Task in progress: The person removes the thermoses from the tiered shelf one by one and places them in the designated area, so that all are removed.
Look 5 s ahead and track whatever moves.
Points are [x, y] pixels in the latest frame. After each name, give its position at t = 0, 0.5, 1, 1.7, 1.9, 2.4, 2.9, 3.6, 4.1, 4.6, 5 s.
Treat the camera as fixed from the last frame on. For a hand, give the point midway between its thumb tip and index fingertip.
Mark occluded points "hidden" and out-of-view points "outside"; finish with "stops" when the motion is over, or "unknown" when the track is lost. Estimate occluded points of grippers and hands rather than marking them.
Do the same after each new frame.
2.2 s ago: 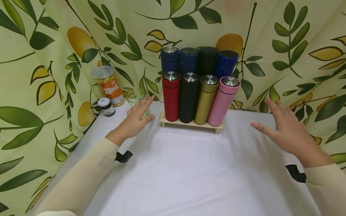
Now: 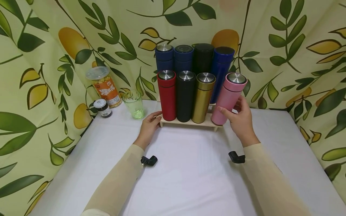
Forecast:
pink thermos: [228, 100] [239, 100] [239, 103] [236, 102] stops
right hand: [229, 99] [242, 100] [242, 102] [238, 103] [238, 103] [242, 101] [265, 91] [244, 91] [210, 98] [204, 98] [210, 95]

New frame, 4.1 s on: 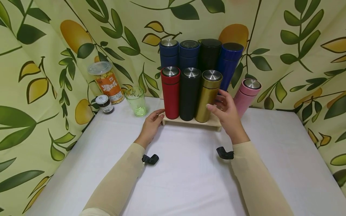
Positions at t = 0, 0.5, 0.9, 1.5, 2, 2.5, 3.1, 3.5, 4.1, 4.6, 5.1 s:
gold thermos: [207, 97] [208, 97] [213, 95] [245, 85] [274, 87] [275, 99] [262, 105] stops
right hand: [216, 96] [209, 96] [215, 93] [245, 87] [273, 88] [278, 99] [267, 103] [265, 106] [268, 105] [285, 91] [300, 76]

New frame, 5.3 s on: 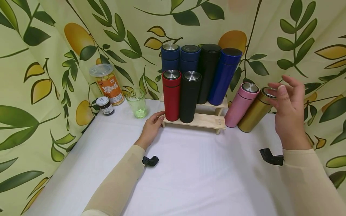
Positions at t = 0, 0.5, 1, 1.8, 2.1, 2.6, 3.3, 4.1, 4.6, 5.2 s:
black thermos with silver lid: [189, 97] [189, 97] [189, 97] [189, 97] [189, 97] [190, 100] [203, 102] [230, 107] [261, 106] [285, 108]
right hand: [286, 80] [241, 91] [206, 104] [192, 99] [191, 98] [192, 101] [205, 104] [232, 108] [261, 109] [285, 111]

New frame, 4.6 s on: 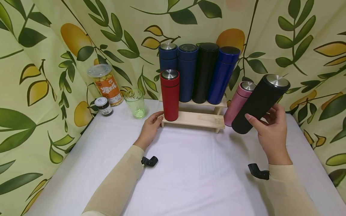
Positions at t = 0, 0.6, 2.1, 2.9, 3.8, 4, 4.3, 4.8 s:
black thermos with silver lid: [259, 104] [284, 106] [279, 113] [279, 114] [277, 112] stops
right hand: [260, 108] [284, 109] [284, 116] [292, 113] [312, 105] [314, 104] [306, 102] [262, 104]

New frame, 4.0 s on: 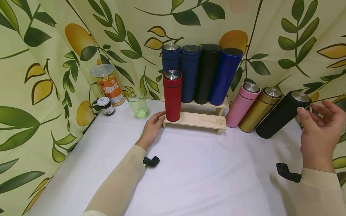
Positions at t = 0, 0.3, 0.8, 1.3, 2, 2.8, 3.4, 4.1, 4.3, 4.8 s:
red thermos: [172, 96] [172, 96] [172, 96] [172, 96] [172, 96] [172, 96] [173, 95] [179, 99] [182, 99] [199, 107]
right hand: [317, 106] [309, 104] [264, 105] [227, 111] [190, 118] [179, 95] [175, 94] [181, 98] [185, 99] [201, 107]

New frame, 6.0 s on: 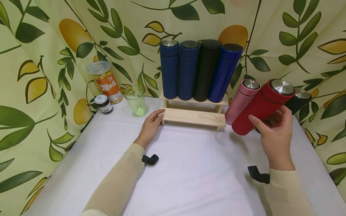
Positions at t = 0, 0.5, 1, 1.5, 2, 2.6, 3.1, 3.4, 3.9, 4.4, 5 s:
red thermos: [262, 107] [293, 107] [307, 110] [309, 114] [309, 115] [304, 115] [306, 116] [306, 117] [303, 119] stops
right hand: [267, 108] [297, 109] [316, 110] [323, 114] [320, 116] [312, 118] [311, 119] [313, 120] [327, 116] [336, 112] [325, 101]

